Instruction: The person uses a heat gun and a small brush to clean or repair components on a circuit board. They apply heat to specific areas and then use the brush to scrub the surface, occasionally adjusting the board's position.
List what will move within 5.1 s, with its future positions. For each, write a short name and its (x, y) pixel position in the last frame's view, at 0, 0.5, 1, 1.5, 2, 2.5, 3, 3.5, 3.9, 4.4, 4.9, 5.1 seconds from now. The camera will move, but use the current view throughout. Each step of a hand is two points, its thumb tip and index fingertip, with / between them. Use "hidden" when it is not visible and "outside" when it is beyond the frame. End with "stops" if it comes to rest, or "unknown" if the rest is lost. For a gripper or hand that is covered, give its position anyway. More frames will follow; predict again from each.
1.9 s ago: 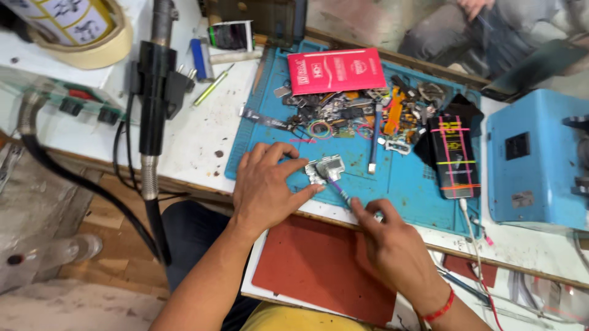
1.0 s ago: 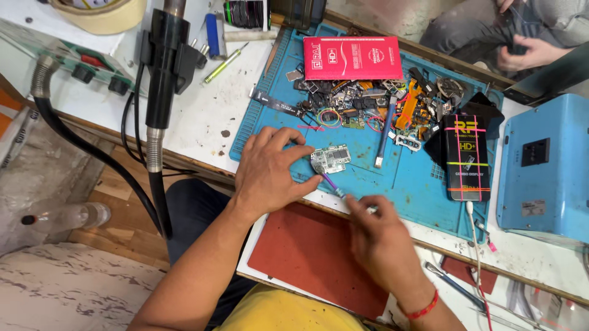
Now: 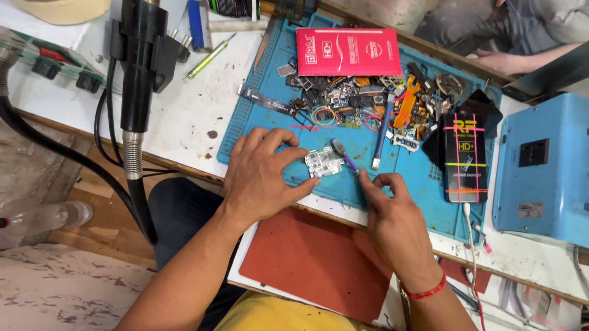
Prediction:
purple-handled toothbrush: (354, 167) (339, 186) (335, 186) (348, 174) (351, 165) (350, 194) (331, 189) (334, 189) (335, 184) (329, 186) (324, 186) (335, 186)
right hand: (368, 219)/(352, 183) (365, 214)/(348, 176) (367, 212)/(348, 186) (358, 226)/(349, 182) (370, 211)/(354, 176) (376, 222)/(360, 192) (357, 222)/(342, 188) (361, 225)/(343, 191) (363, 215)/(346, 182) (354, 221)/(340, 182) (348, 220)/(334, 187) (365, 217)/(349, 183)

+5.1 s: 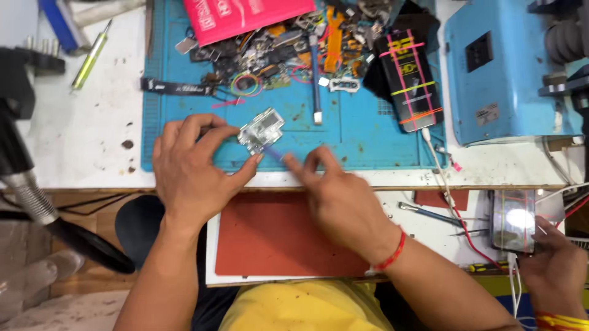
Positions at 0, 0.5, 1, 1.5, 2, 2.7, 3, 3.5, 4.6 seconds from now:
purple-handled toothbrush: (279, 156) (272, 160) (279, 155) (277, 155) (284, 147) (282, 152) (286, 134) (269, 162) (283, 134)
small phone circuit board: (260, 131) (255, 131) (257, 133) (254, 135) (255, 137) (253, 135) (251, 142) (252, 136) (246, 140)
left hand: (256, 154)/(236, 131) (250, 161)/(229, 135) (252, 164)/(231, 137) (250, 165)/(228, 139) (250, 166)/(229, 140) (248, 166)/(226, 140) (251, 166)/(227, 140) (248, 163)/(223, 135) (246, 166)/(223, 136)
right hand: (320, 179)/(293, 149) (310, 190)/(282, 156) (313, 188)/(289, 158) (312, 190)/(289, 159) (313, 184)/(287, 153) (311, 187)/(286, 157) (314, 172)/(292, 140) (313, 182)/(281, 150) (315, 171)/(288, 144)

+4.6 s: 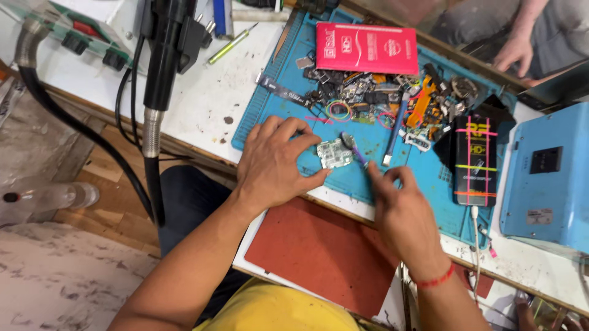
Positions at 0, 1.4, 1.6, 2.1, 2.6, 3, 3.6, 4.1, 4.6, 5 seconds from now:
purple-handled toothbrush: (363, 160) (355, 172) (346, 178) (350, 173) (347, 163) (351, 173) (368, 151) (361, 162) (356, 165) (360, 155)
left hand: (326, 174)/(319, 144) (325, 193)/(326, 175) (330, 189)/(323, 168) (332, 176)/(320, 156) outside/(257, 296) outside/(305, 267) (336, 172)/(328, 141) (333, 177)/(323, 147) (328, 172)/(318, 143) (327, 173)/(319, 134)
right hand: (379, 200)/(364, 170) (378, 205)/(358, 171) (374, 210)/(360, 179) (371, 210)/(358, 178) (362, 196)/(355, 164) (378, 209)/(362, 172) (374, 203)/(365, 161) (378, 193)/(365, 161) (371, 196)/(360, 162) (376, 200)/(358, 164)

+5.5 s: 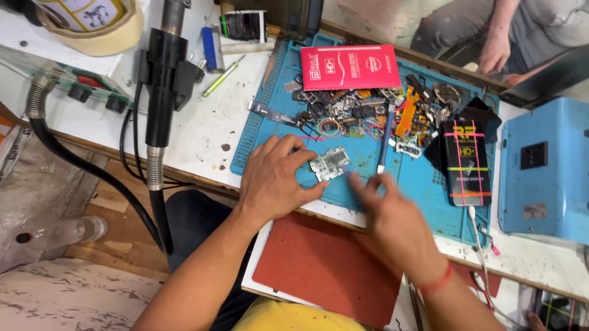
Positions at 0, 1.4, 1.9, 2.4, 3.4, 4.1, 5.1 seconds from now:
purple-handled toothbrush: (351, 176) (352, 172) (345, 174) (370, 179) (349, 184) (354, 169) (350, 186)
small phone circuit board: (329, 164) (332, 165) (335, 159) (328, 172) (330, 170) (335, 169) (332, 175)
left hand: (325, 186)/(314, 157) (325, 184)/(312, 154) (332, 187)/(313, 145) (333, 193)/(312, 166) (327, 191)/(318, 165) (327, 188)/(317, 158) (324, 194)/(312, 168)
right hand: (376, 204)/(353, 170) (373, 202)/(354, 167) (365, 200)/(350, 172) (374, 215)/(368, 182) (372, 215)/(353, 184) (372, 208)/(355, 173) (370, 216)/(354, 180)

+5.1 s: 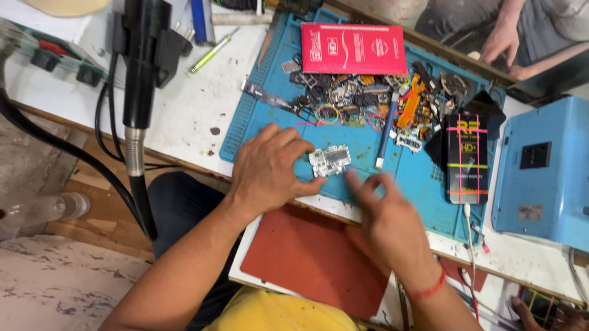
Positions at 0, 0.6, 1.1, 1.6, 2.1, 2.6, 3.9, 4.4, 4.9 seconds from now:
purple-handled toothbrush: (348, 172) (348, 158) (350, 157) (331, 163) (350, 173) (329, 171) (347, 155) (353, 160) (348, 167)
left hand: (320, 180)/(308, 152) (320, 180)/(310, 147) (320, 178)/(312, 148) (321, 177)/(308, 134) (318, 182)/(306, 153) (317, 179)/(302, 152) (316, 183)/(305, 146) (318, 181)/(307, 150) (318, 182)/(307, 152)
right hand: (367, 204)/(352, 167) (363, 210)/(346, 171) (369, 193)/(352, 159) (362, 197)/(340, 164) (368, 210)/(355, 167) (360, 204)/(340, 161) (364, 200)/(341, 163) (368, 195)/(351, 162) (362, 201)/(346, 167)

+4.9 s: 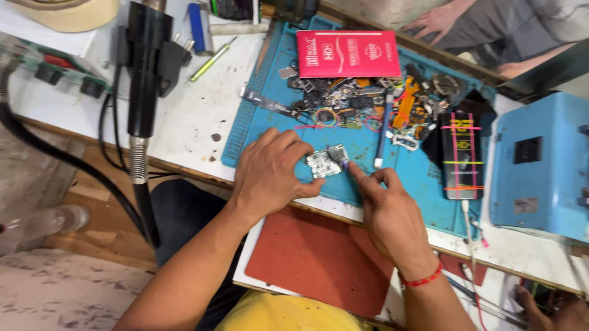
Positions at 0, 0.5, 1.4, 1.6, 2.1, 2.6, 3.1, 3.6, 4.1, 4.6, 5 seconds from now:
purple-handled toothbrush: (349, 166) (352, 162) (330, 175) (330, 178) (325, 172) (332, 173) (351, 176) (331, 171) (337, 170) (339, 179) (357, 156)
left hand: (320, 182)/(308, 153) (319, 179)/(307, 152) (319, 179)/(308, 147) (319, 180)/(309, 149) (319, 175)/(309, 142) (321, 175)/(312, 143) (322, 175)/(314, 147) (324, 178)/(314, 146) (320, 194)/(320, 175) (322, 194)/(320, 178) (325, 176)/(313, 149)
right hand: (364, 200)/(347, 167) (367, 205)/(347, 167) (355, 212)/(335, 170) (354, 216)/(339, 167) (352, 206)/(334, 163) (357, 212)/(340, 169) (376, 204)/(355, 170) (372, 186)/(343, 158) (367, 190)/(343, 162) (361, 211)/(345, 173) (375, 190)/(353, 156)

